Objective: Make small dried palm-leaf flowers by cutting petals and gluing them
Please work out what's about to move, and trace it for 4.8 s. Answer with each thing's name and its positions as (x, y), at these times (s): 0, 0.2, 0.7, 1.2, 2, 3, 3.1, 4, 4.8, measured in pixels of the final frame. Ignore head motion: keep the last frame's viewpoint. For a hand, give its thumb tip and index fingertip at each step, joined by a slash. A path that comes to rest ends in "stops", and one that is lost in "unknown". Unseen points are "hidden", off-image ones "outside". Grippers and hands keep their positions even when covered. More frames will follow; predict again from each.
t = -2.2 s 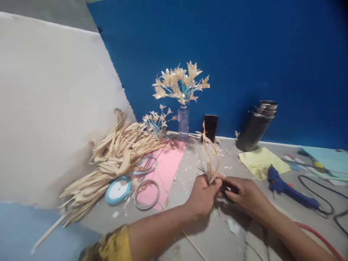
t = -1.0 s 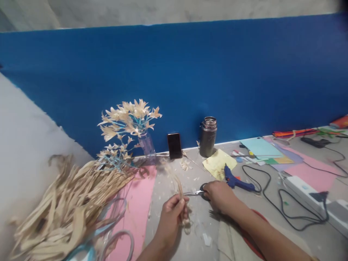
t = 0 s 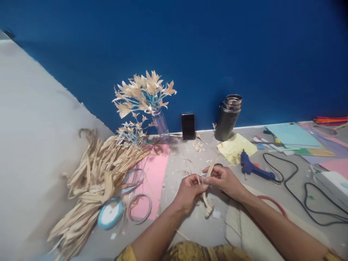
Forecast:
long dried palm-leaf strip: (204, 187) (205, 187) (203, 185) (201, 179) (157, 172) stops
small thin palm-leaf piece: hidden hidden hidden hidden hidden (204, 188) (204, 187) (203, 182) (191, 176)
right hand: (203, 179)/(203, 173) (205, 177)/(205, 175) (205, 180)/(203, 177) (206, 176)/(203, 179) (230, 166)/(228, 170) (206, 183)/(201, 180) (206, 184)/(201, 185) (205, 186)/(209, 193) (222, 174)/(217, 174)

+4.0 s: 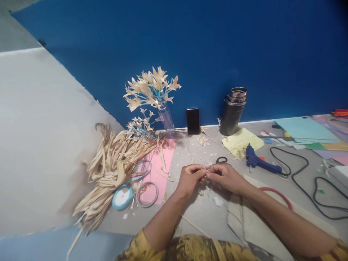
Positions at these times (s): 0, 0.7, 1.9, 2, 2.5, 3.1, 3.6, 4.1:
black-handled metal scissors: (215, 165) (214, 166) (207, 168) (208, 169) (209, 171) (216, 167) (210, 165) (210, 165)
small thin palm-leaf piece: (206, 171) (195, 165) (189, 159) (190, 161) (192, 163) (201, 172) (209, 170) (214, 168)
left hand: (209, 171)/(208, 170) (195, 160)/(194, 164) (188, 160)/(190, 160) (189, 161)/(192, 161) (191, 162)/(193, 162) (203, 171)/(202, 170) (212, 177)/(210, 180) (215, 172)/(214, 172)
right hand: (207, 175)/(212, 181) (226, 166)/(221, 166) (215, 174)/(219, 174) (215, 174)/(219, 174) (218, 175)/(221, 177) (224, 174)/(223, 173) (209, 165)/(210, 170) (212, 163)/(219, 169)

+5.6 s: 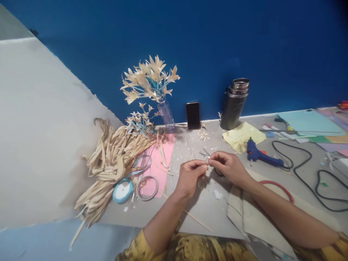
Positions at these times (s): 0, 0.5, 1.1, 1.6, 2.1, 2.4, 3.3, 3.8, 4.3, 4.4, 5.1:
left hand: (209, 167)/(207, 165) (208, 168)/(208, 169) (206, 163)/(201, 161) (208, 163)/(206, 164) (209, 165)/(205, 167) (208, 164)/(206, 166) (199, 161)/(199, 167) (204, 165)/(206, 172) (199, 161)/(201, 168) (199, 161)/(200, 168) (194, 160)/(196, 166)
right hand: (209, 161)/(210, 164) (208, 165)/(206, 166) (210, 163)/(206, 166) (210, 164)/(208, 167) (210, 166)/(210, 171) (210, 167)/(209, 170) (207, 169)/(206, 167) (205, 169)/(209, 173) (207, 166)/(209, 171) (208, 163)/(208, 169) (208, 163)/(207, 169)

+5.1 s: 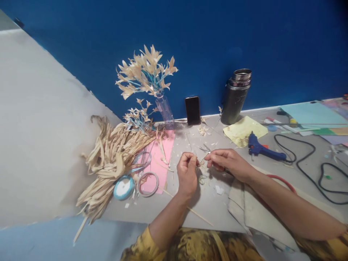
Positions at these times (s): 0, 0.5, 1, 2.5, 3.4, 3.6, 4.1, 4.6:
small thin palm-leaf piece: (202, 160) (204, 158) (207, 159) (207, 164) (208, 165) (208, 165) (207, 161) (208, 160)
left hand: (194, 155)/(196, 161) (198, 159)/(199, 161) (206, 161)/(206, 166) (208, 165)/(207, 164) (210, 166)/(207, 161) (211, 166)/(208, 161) (207, 164)/(206, 164) (210, 164)/(209, 165)
right hand: (208, 158)/(207, 164) (208, 161)/(209, 165) (208, 160)/(209, 164) (207, 166)/(205, 170) (208, 167)/(211, 172) (207, 165)/(210, 169) (210, 162)/(205, 159) (210, 158)/(208, 161)

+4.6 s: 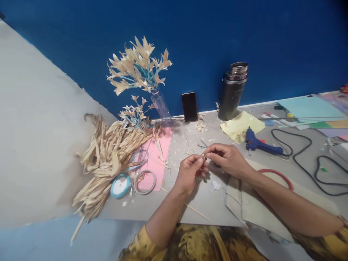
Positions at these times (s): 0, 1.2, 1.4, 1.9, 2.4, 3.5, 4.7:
left hand: (206, 160)/(206, 161) (207, 159)/(206, 154) (202, 157)/(205, 153) (203, 159)/(201, 162) (204, 159)/(200, 166) (202, 158)/(203, 169) (200, 156)/(205, 157)
right hand: (207, 154)/(205, 157) (205, 160)/(205, 164) (204, 159)/(206, 165) (203, 164)/(206, 168) (203, 163)/(204, 168) (209, 161)/(211, 167) (204, 159)/(208, 163)

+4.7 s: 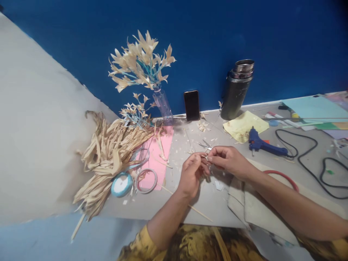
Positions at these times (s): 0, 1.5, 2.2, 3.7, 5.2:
small thin palm-leaf piece: (206, 157) (208, 162) (207, 159) (207, 157) (193, 148)
left hand: (203, 156)/(208, 157) (208, 163)/(207, 164) (210, 161)/(207, 166) (209, 158)/(206, 159) (195, 147)/(193, 152)
right hand: (207, 159)/(211, 162) (214, 162)/(214, 166) (207, 160)/(210, 162) (207, 155)/(208, 156) (220, 138)/(222, 148)

